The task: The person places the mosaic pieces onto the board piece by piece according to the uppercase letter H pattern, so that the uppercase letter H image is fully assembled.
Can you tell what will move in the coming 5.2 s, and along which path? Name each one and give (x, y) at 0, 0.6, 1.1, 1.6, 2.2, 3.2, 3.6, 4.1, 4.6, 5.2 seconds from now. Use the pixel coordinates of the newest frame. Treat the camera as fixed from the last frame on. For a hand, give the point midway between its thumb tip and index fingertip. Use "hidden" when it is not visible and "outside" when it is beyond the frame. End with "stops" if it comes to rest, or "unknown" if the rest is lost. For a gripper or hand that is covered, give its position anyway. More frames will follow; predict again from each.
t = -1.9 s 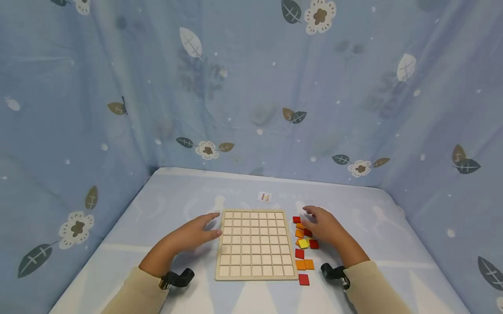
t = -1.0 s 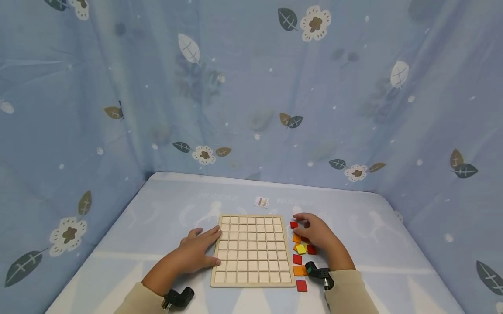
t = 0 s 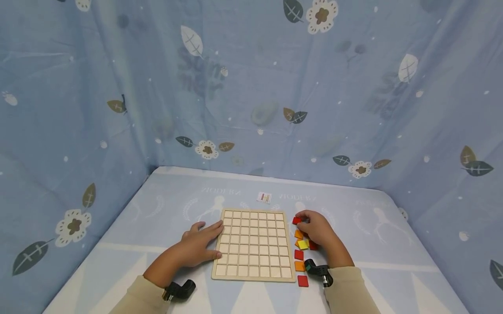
red square tile: (297, 220) (289, 218) (278, 216) (262, 215) (246, 219) stops
right hand: (294, 222) (286, 219) (276, 216) (258, 215) (242, 218) (242, 222) (245, 218) (272, 216) (297, 224) (301, 231)

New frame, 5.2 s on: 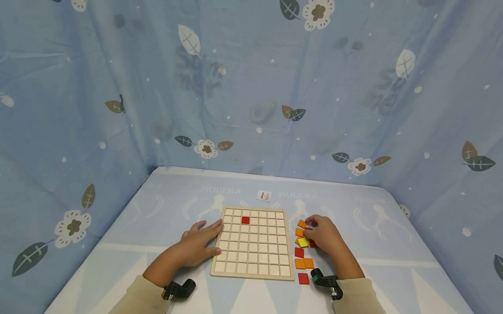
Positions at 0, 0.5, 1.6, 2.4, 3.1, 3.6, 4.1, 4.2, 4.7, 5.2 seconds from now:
red square tile: (309, 230) (309, 230) (307, 225) (270, 219) (246, 223) (243, 226) stops
right hand: (301, 229) (304, 232) (302, 229) (264, 220) (239, 225) (237, 229) (238, 229) (239, 229) (239, 229) (242, 225)

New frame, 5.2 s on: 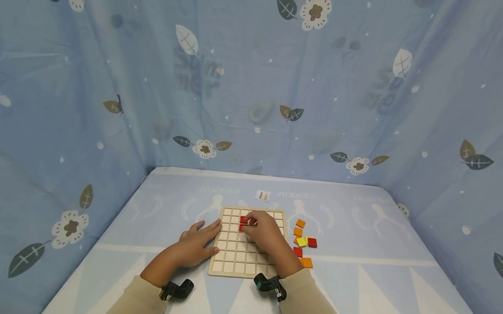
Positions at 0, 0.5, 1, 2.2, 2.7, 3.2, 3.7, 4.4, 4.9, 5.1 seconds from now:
red square tile: (312, 242) (312, 242) hidden (313, 241) (314, 241) (314, 236) (292, 226) (255, 224) (243, 232) (243, 233)
right hand: (241, 225) (264, 226) (290, 231) (308, 245) (310, 245) (310, 240) (287, 229) (251, 228) (238, 235) (237, 236)

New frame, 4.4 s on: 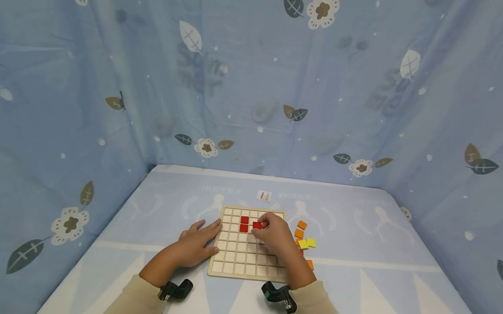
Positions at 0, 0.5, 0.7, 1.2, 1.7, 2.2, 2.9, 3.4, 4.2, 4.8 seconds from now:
red square tile: (257, 225) (244, 233) stops
right hand: (253, 228) (239, 235) (238, 236) (238, 237) (241, 234) (263, 238) (293, 254) (296, 255) (300, 254) (296, 247)

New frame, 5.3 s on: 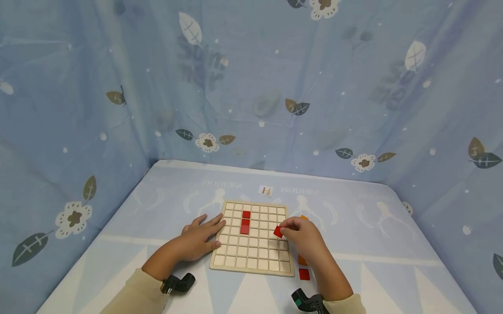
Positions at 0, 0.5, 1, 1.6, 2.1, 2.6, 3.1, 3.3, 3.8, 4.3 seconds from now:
red square tile: (278, 231) (247, 232) (242, 238) stops
right hand: (277, 230) (247, 230) (241, 235) (239, 239) (244, 232) (243, 233) (259, 227) (276, 231) (301, 261) (303, 278)

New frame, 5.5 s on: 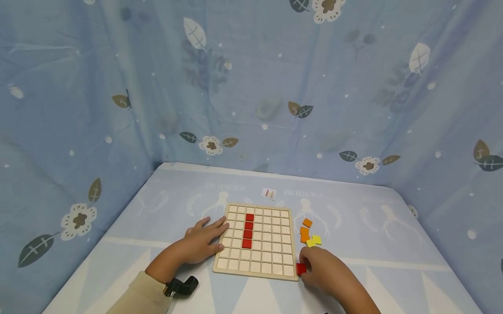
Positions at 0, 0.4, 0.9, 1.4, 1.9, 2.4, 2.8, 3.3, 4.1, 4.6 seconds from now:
red square tile: (301, 269) (285, 260) (261, 248) (244, 251) stops
right hand: (302, 274) (284, 264) (259, 252) (242, 255) (245, 256) (244, 256) (243, 256) (269, 240) (310, 243) (308, 245)

